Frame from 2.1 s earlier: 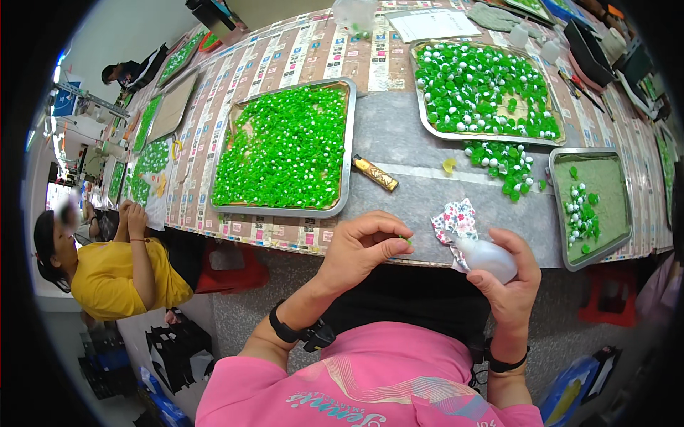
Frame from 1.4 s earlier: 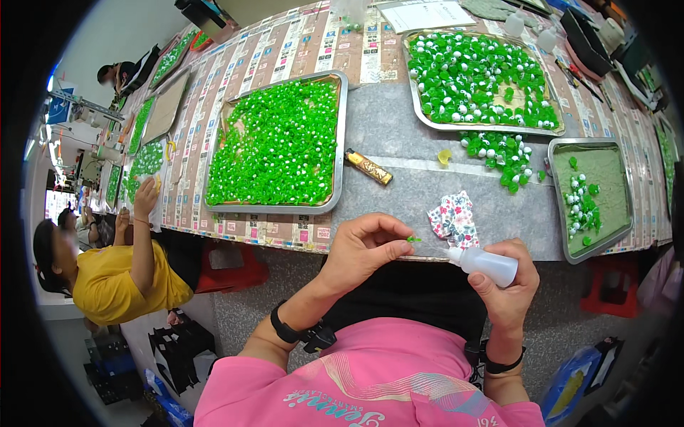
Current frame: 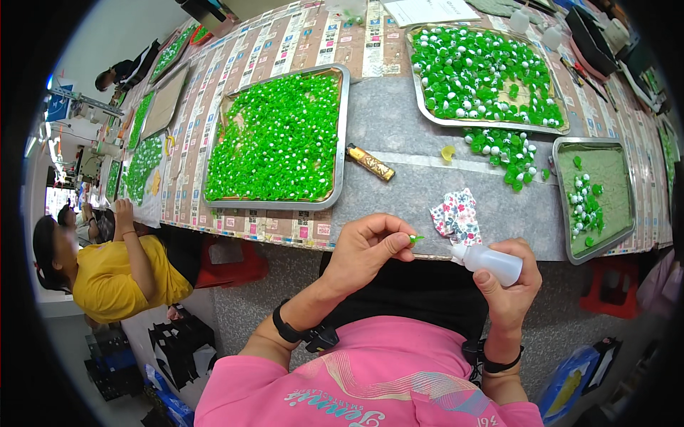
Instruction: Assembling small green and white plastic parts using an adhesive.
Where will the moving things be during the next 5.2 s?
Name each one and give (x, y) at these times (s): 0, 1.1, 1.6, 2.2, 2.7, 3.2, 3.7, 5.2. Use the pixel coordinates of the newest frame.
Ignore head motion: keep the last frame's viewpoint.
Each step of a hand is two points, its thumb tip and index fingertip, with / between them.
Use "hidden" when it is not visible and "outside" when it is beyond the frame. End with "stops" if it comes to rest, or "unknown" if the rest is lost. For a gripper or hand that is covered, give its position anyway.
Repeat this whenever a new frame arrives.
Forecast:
translucent plastic glue bottle: (492, 263) (485, 265) (485, 264) (426, 199) stops
small green plastic toy body: (414, 239) (412, 238) (404, 240) (396, 242) (401, 244) (409, 250) (427, 249) (437, 262)
green and white toy head: hidden hidden hidden hidden hidden (490, 168) (442, 251) (444, 265)
right hand: (474, 274)/(493, 251) (466, 276)/(488, 251) (465, 274)/(486, 251) (420, 214)/(431, 186) (496, 172)/(497, 158) (491, 177)/(491, 161) (446, 261)/(447, 243) (447, 272)/(449, 259)

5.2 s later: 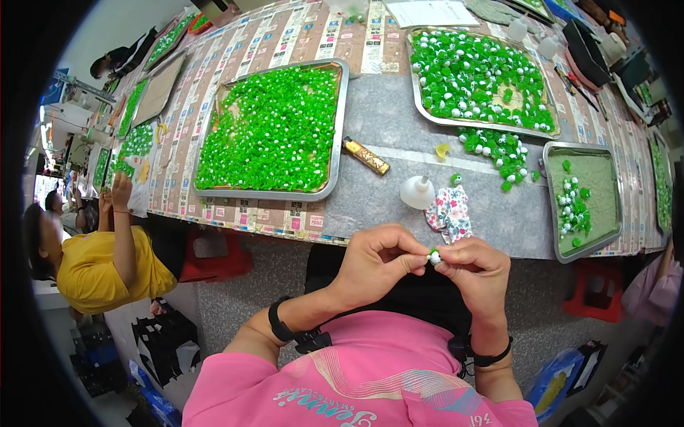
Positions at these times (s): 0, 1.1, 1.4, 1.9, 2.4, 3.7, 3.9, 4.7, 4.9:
small green plastic toy body: (430, 255) hidden hidden (426, 269) hidden hidden hidden (429, 269) (431, 270)
green and white toy head: (436, 258) (435, 260) (432, 266) (425, 260) (423, 258) (421, 257) (423, 256) (426, 257) (428, 261)

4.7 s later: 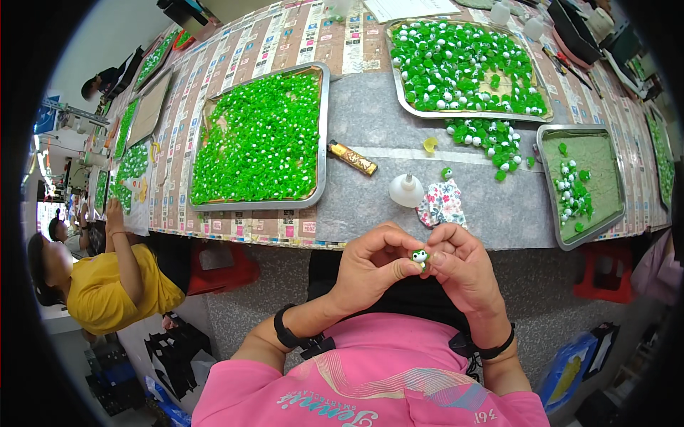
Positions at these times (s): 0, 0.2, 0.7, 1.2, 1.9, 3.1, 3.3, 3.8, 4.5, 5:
translucent plastic glue bottle: (406, 190) (406, 190) (406, 190) (406, 190) (406, 190) (464, 250) stops
green and white toy head: (420, 256) (422, 260) (488, 223) hidden hidden hidden hidden hidden hidden hidden
small green plastic toy body: hidden hidden hidden hidden (297, 163) (388, 224) stops
left hand: (419, 267)/(420, 249) (421, 272)/(421, 253) (416, 262)/(415, 235) (289, 157)/(282, 149) (293, 170)/(288, 161) (383, 230)/(381, 218) (383, 231)/(381, 219) (384, 232)/(383, 221) (381, 220)/(387, 220) (382, 221)/(387, 220)
right hand: (435, 257)/(434, 241) (436, 257)/(433, 243) (486, 231)/(494, 217) (590, 203)/(596, 194) (416, 212)/(431, 170) (438, 264)/(463, 238) (441, 264)/(464, 237) stops

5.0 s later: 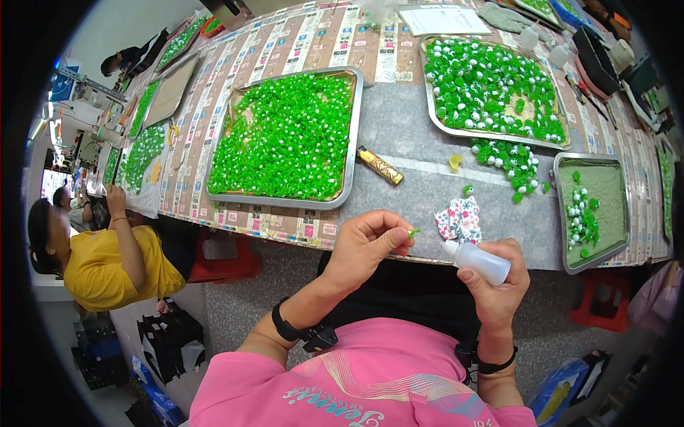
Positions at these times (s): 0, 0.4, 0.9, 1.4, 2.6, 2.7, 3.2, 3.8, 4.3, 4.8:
translucent plastic glue bottle: (481, 263) (480, 265) (477, 266) (434, 223) (418, 203) stops
small green plastic toy body: (413, 233) (412, 237) (412, 239) (397, 238) (418, 250) (420, 251) (429, 258) (430, 263) (434, 266) (433, 270)
green and white toy head: (468, 190) (468, 190) (468, 190) (468, 190) (455, 248) (451, 252) (439, 258) (437, 265) stops
left hand: (403, 230)/(407, 230) (404, 233)/(407, 230) (405, 236)/(407, 232) (390, 237)/(391, 229) (411, 251)/(414, 243) (413, 251)/(416, 244) (422, 258)/(425, 249) (426, 266)/(426, 259) (427, 271)/(428, 264) (429, 271)/(431, 259)
right hand: (457, 272)/(482, 251) (456, 275)/(482, 253) (453, 275)/(478, 252) (425, 232)/(440, 210) (454, 250)/(462, 229) (449, 262)/(456, 241) (441, 269)/(447, 253) (441, 275)/(445, 266) stops

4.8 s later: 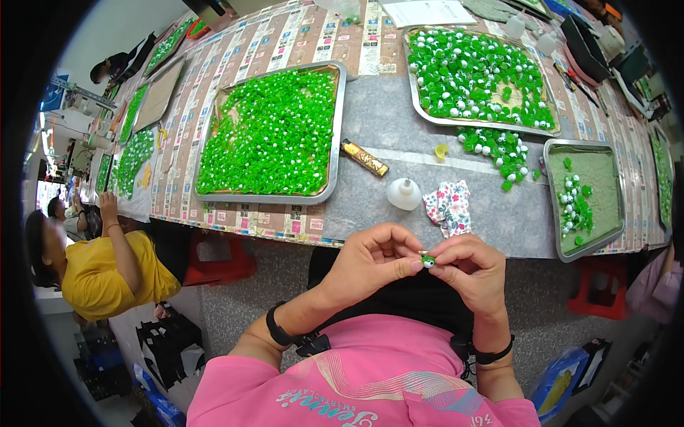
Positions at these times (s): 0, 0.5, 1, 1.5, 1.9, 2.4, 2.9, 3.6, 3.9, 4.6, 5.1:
translucent plastic glue bottle: (404, 193) (404, 193) (404, 193) (404, 193) (404, 193) (404, 193) (404, 193) (404, 193) (404, 193) (470, 255) (471, 256)
green and white toy head: (429, 260) (423, 257) (420, 258) (425, 261) (518, 219) hidden hidden hidden hidden hidden hidden
small green plastic toy body: hidden hidden hidden hidden hidden hidden hidden (314, 191) (353, 200) (391, 224) (395, 228)
left hand: (418, 263)/(419, 251) (415, 260)/(429, 245) (412, 265)/(425, 249) (418, 265)/(430, 255) (401, 251)/(410, 230) (280, 153)/(277, 142) (291, 142)/(287, 142) (316, 171)/(317, 159) (349, 205)/(350, 186) (386, 231)/(386, 217) (389, 234)/(391, 222)
right hand: (436, 268)/(437, 259) (435, 261)/(436, 246) (431, 268)/(435, 250) (432, 269)/(436, 244) (514, 224)/(525, 211) (579, 212)/(586, 203) (522, 220)/(525, 212) (455, 221)/(457, 212) (411, 213)/(423, 177) (450, 265)/(472, 235) (449, 268)/(471, 244)

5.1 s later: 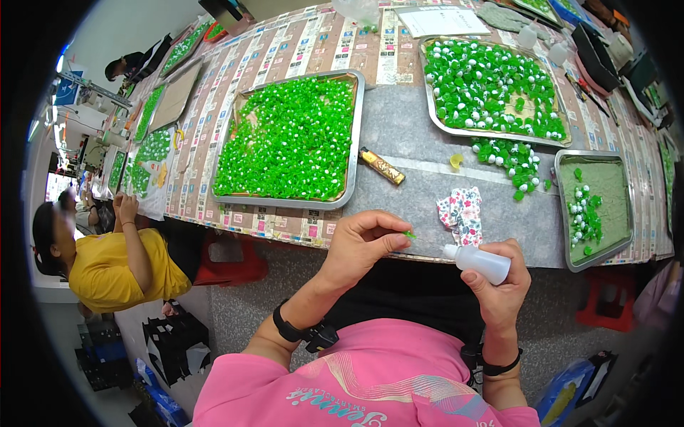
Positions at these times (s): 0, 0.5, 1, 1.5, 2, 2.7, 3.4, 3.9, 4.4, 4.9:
translucent plastic glue bottle: (482, 264) (479, 263) (482, 262) (480, 260) (481, 261) (484, 257) (429, 204) stops
small green plastic toy body: (409, 235) (411, 236) (410, 232) (411, 233) (411, 234) (410, 235) (398, 235) (401, 236) (440, 255) (443, 256)
green and white toy head: hidden hidden hidden hidden hidden hidden hidden (521, 188) (481, 250) (452, 258)
left hand: (403, 241)/(406, 229) (405, 241)/(407, 231) (403, 233)/(407, 228) (402, 231)/(407, 229) (403, 234)/(407, 229) (403, 236)/(406, 229) (395, 235)/(395, 229) (396, 236)/(397, 229) (435, 257)/(439, 247) (436, 257)/(442, 249)
right hand: (461, 275)/(482, 252) (458, 275)/(479, 252) (460, 273)/(483, 250) (458, 271)/(482, 248) (458, 272)/(482, 249) (460, 268)/(484, 246) (446, 217)/(455, 197) (515, 198)/(525, 193) (482, 258)/(483, 243) (455, 267)/(463, 254)

